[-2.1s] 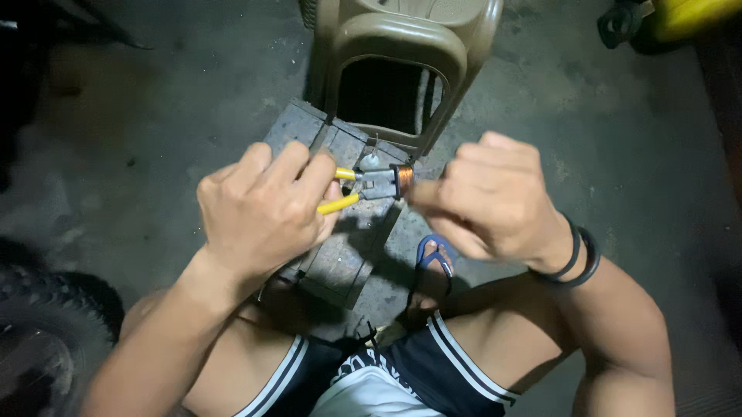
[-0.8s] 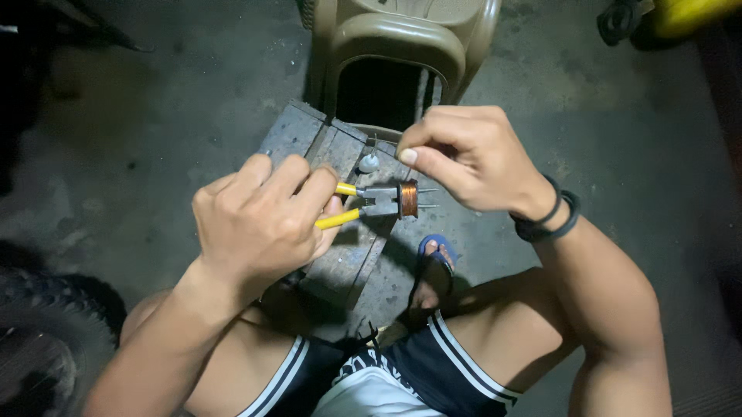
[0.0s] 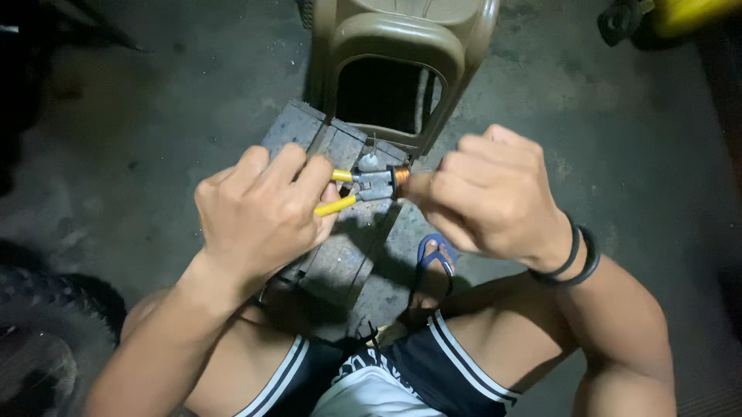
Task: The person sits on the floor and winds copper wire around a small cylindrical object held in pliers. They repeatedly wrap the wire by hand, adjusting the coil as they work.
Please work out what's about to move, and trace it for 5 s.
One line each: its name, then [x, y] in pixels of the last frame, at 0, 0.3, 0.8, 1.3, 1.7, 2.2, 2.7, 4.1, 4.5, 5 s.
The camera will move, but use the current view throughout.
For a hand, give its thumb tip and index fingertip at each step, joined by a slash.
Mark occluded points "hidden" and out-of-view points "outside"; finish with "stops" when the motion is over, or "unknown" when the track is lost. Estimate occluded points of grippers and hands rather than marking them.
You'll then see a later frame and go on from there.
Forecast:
yellow-handled pliers: [359, 186] [365, 195] [351, 155] [364, 193] [350, 158] [362, 190] [356, 183] [360, 187] stops
copper wire coil on bobbin: [401, 180] [409, 193] [387, 148] [408, 192] [389, 151] [403, 189] [399, 176] [401, 181] stops
left hand: [311, 173]/[308, 186] [334, 179]/[315, 186] [315, 148]/[299, 153] [335, 176]/[312, 184] [308, 152]/[298, 164] [320, 176]/[311, 188] [311, 169]/[306, 176] [311, 175]/[309, 187] stops
right hand: [423, 187]/[428, 194] [405, 146]/[405, 152] [406, 197]/[401, 200] [404, 153]/[399, 159] [397, 193]/[398, 198] [413, 161]/[407, 168] [400, 191]/[420, 197] [424, 177]/[422, 188] [402, 176]/[402, 183] [435, 188]/[428, 201]

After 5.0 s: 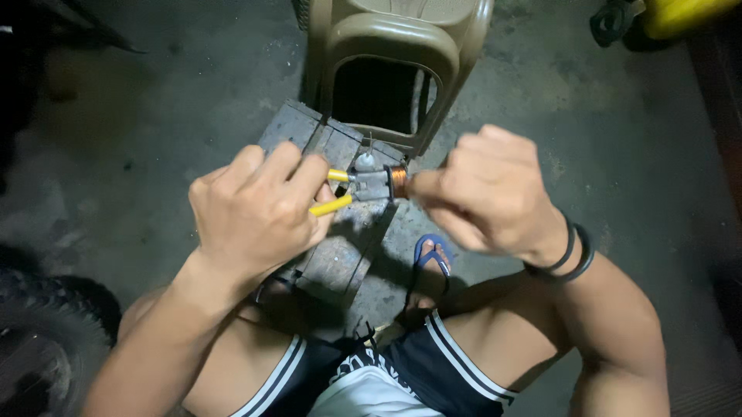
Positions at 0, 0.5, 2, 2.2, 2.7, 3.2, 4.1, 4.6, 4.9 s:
yellow-handled pliers: [356, 188] [346, 177] [358, 200] [343, 179] [358, 198] [350, 187] [349, 186] [351, 194] [352, 188]
copper wire coil on bobbin: [398, 182] [390, 171] [400, 197] [387, 172] [401, 195] [391, 178] stops
left hand: [308, 173]/[305, 184] [301, 167]/[293, 182] [318, 179]/[305, 196] [297, 168]/[290, 184] [311, 182]/[307, 193] [296, 176]/[295, 190] [300, 172]/[296, 186] stops
right hand: [429, 186]/[423, 199] [392, 200]/[404, 205] [394, 157]/[394, 165] [390, 209]/[397, 213] [402, 148]/[404, 161] [410, 215]/[408, 222] [409, 220]/[414, 218] [397, 191]/[398, 191] [417, 214]/[417, 222]

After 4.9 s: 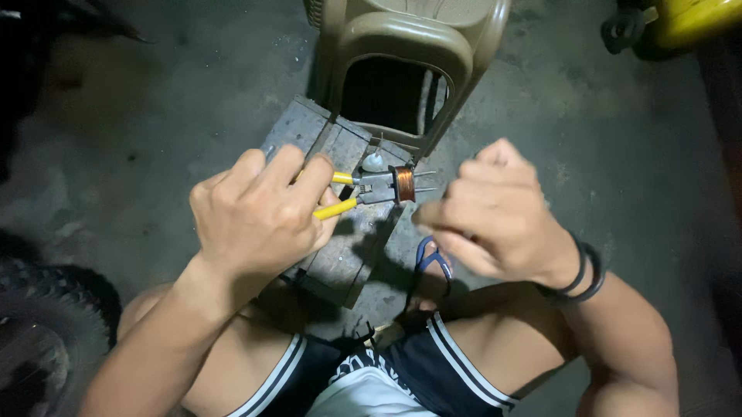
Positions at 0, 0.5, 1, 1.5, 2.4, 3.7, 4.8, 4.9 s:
yellow-handled pliers: [362, 190] [362, 197] [367, 201] [355, 180] [357, 182] [372, 206] [361, 191] [362, 188]
copper wire coil on bobbin: [405, 184] [406, 192] [410, 196] [399, 173] [400, 175] [416, 205] [405, 185] [405, 180]
left hand: [314, 175]/[309, 185] [315, 182]/[310, 192] [320, 181]/[314, 196] [306, 171]/[300, 187] [315, 171]/[305, 184] [333, 193]/[324, 195] [317, 181]/[311, 193] [319, 178]/[310, 190]
right hand: [429, 219]/[427, 227] [409, 189]/[412, 196] [428, 175]/[432, 184] [401, 217]/[406, 221] [412, 212]/[412, 216] [417, 153]/[419, 160] [411, 213]/[430, 220] [420, 226]/[420, 227]

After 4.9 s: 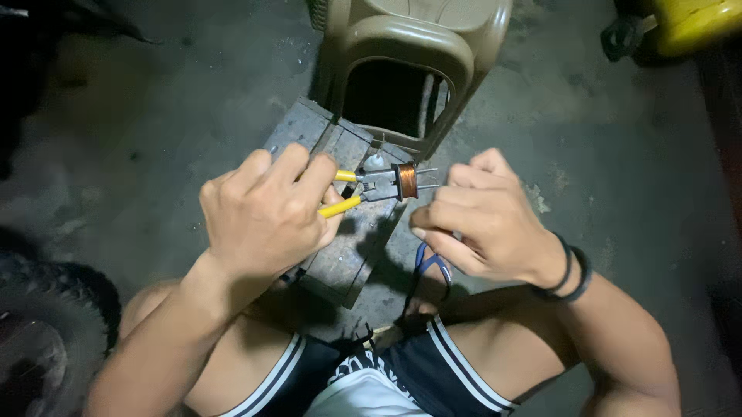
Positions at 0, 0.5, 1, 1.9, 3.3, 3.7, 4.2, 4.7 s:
yellow-handled pliers: [364, 188] [376, 204] [372, 198] [369, 203] [367, 179] [377, 204] [363, 175] [345, 159]
copper wire coil on bobbin: [407, 181] [419, 203] [414, 196] [411, 200] [408, 174] [418, 203] [403, 169] [384, 148]
left hand: [322, 177]/[313, 189] [336, 186]/[325, 198] [328, 184]/[324, 195] [317, 194]/[316, 202] [320, 171]/[317, 182] [332, 192]/[326, 199] [316, 172]/[312, 175] [308, 164]/[301, 156]
right hand: [421, 226]/[420, 228] [422, 168]/[421, 176] [441, 189]/[440, 200] [435, 178]/[434, 189] [429, 208]/[428, 219] [428, 148]/[430, 157] [425, 204]/[421, 214] [422, 216]/[419, 224]

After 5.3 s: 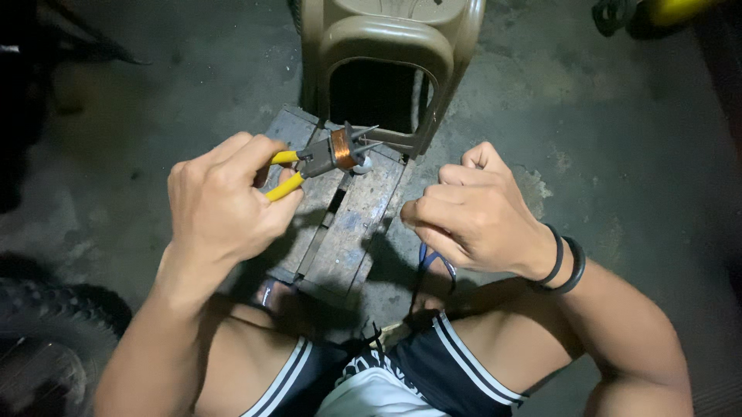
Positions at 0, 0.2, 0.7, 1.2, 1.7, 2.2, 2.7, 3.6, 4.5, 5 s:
yellow-handled pliers: [304, 163] [300, 166] [298, 168] [302, 163] [309, 155] [345, 186] [366, 219] [333, 129] [347, 140] [374, 188]
copper wire coil on bobbin: [342, 148] [337, 150] [335, 150] [340, 143] [346, 136] [382, 176] [408, 214] [374, 109] [384, 124] [414, 183]
left hand: [282, 181]/[281, 160] [280, 186]/[282, 163] [279, 190]/[288, 169] [282, 185]/[286, 165] [290, 179]/[275, 164] [311, 187]/[298, 190] [329, 208]/[318, 220] [310, 139]/[298, 128] [317, 147]/[302, 142] [333, 181]/[327, 183]
right hand: [416, 206]/[415, 222] [423, 197]/[421, 206] [420, 203]/[419, 210] [415, 224]/[415, 236] [416, 231]/[419, 236] [455, 175]/[438, 189] [416, 133]/[418, 141] [402, 159]/[406, 169] [428, 154]/[428, 166] [427, 129]/[421, 142]

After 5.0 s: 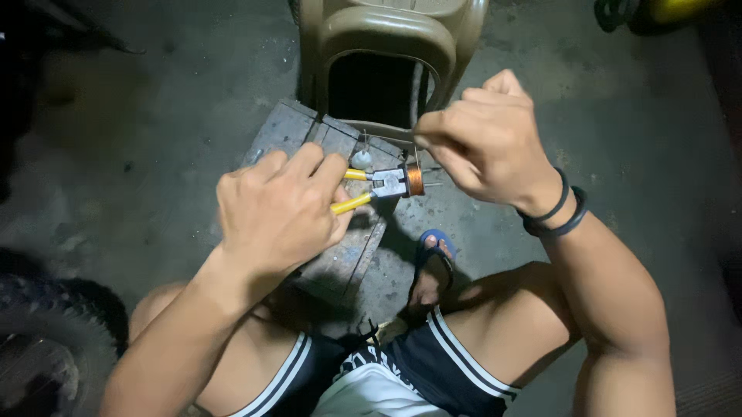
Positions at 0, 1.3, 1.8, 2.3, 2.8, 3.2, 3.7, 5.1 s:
yellow-handled pliers: [373, 185] [376, 188] [350, 153] [371, 189] [356, 168] [373, 191] [359, 169] [373, 196]
copper wire coil on bobbin: [414, 181] [418, 183] [392, 143] [414, 185] [399, 161] [415, 187] [402, 162] [417, 193]
left hand: [331, 177]/[325, 179] [334, 181]/[327, 178] [306, 153]/[302, 154] [330, 178]/[325, 177] [312, 164]/[307, 169] [331, 178]/[322, 183] [320, 165]/[310, 168] [327, 181]/[324, 188]
right hand: [428, 125]/[422, 139] [425, 139]/[428, 145] [407, 187]/[410, 192] [433, 146]/[432, 155] [402, 199]/[407, 202] [434, 170]/[435, 178] [405, 196]/[407, 198] [421, 144]/[426, 151]

